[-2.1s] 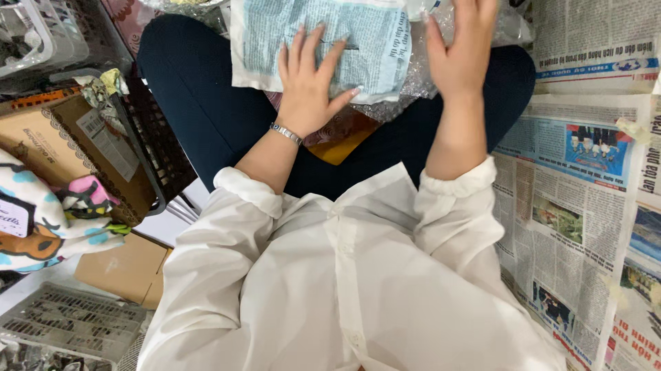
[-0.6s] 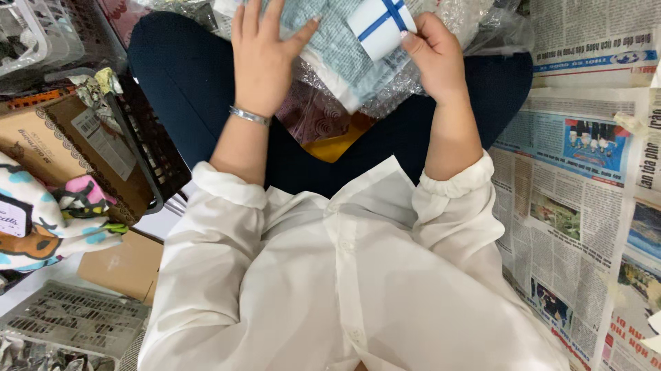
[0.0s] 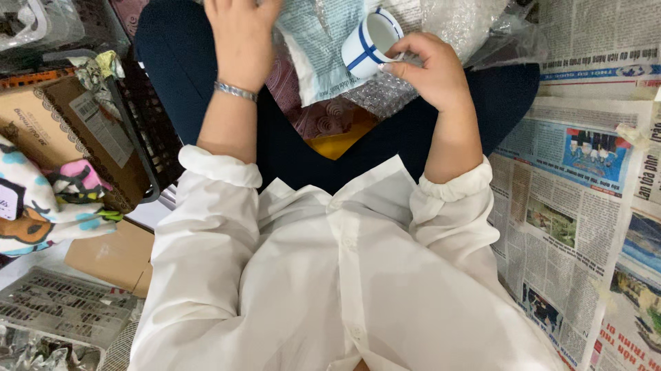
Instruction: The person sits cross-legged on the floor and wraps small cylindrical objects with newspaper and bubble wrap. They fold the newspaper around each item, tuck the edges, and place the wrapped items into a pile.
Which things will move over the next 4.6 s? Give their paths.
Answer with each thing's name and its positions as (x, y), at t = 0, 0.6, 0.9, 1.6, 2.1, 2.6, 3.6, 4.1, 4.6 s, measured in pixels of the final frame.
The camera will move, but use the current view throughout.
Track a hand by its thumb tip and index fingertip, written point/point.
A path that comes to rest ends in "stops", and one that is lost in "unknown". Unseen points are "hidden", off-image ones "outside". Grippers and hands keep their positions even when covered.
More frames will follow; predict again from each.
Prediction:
light blue newspaper sheet: (334, 34) (318, 26) (318, 27) (315, 31) (316, 29) (329, 35) (335, 43) (343, 23) (341, 16)
right hand: (387, 71)/(393, 53) (384, 65)/(387, 66) (380, 73)/(385, 76) (380, 66)/(389, 67) (376, 93)/(379, 57) (374, 74)/(375, 56) (375, 82)/(379, 62) (381, 101)/(385, 61) (386, 69)/(394, 67)

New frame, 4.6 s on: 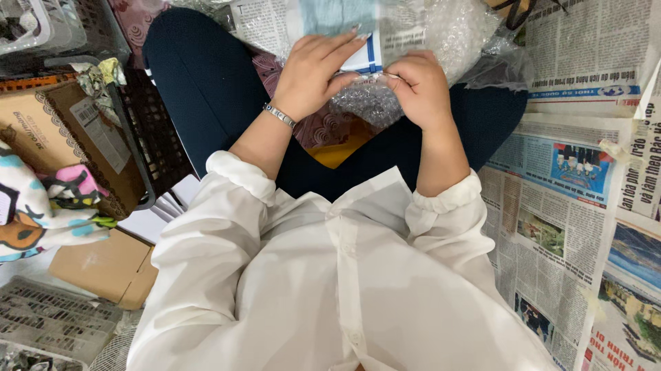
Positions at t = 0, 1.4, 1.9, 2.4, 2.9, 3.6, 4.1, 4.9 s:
light blue newspaper sheet: (341, 28) (353, 28) (360, 26) (353, 13) (352, 28) (362, 84) (360, 93) (334, 79)
left hand: (355, 79)/(361, 39) (351, 83)/(349, 12) (361, 55)/outside (310, 33)/outside (323, 61)/(313, 20) (358, 114)/(361, 54) (355, 113)/(345, 58) (345, 102)/(323, 55)
right hand: (382, 80)/(389, 77) (368, 77)/(371, 26) (366, 76)/(380, 21) (364, 45)/outside (359, 62)/(383, 9) (364, 98)/(366, 60) (379, 70)/(374, 63) (349, 80)/(346, 66)

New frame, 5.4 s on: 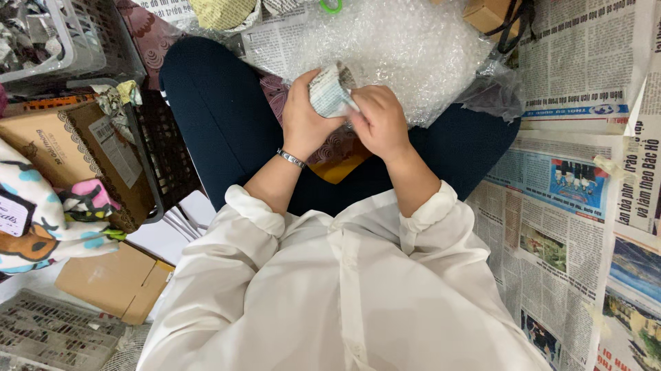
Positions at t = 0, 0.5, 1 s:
light blue newspaper sheet: (333, 91) (339, 100) (349, 111)
left hand: (347, 113)/(317, 71) (350, 121)/(330, 79) (354, 131)/(343, 89)
right hand: (348, 115)/(352, 99) (353, 103)/(356, 96) (343, 123)/(342, 111)

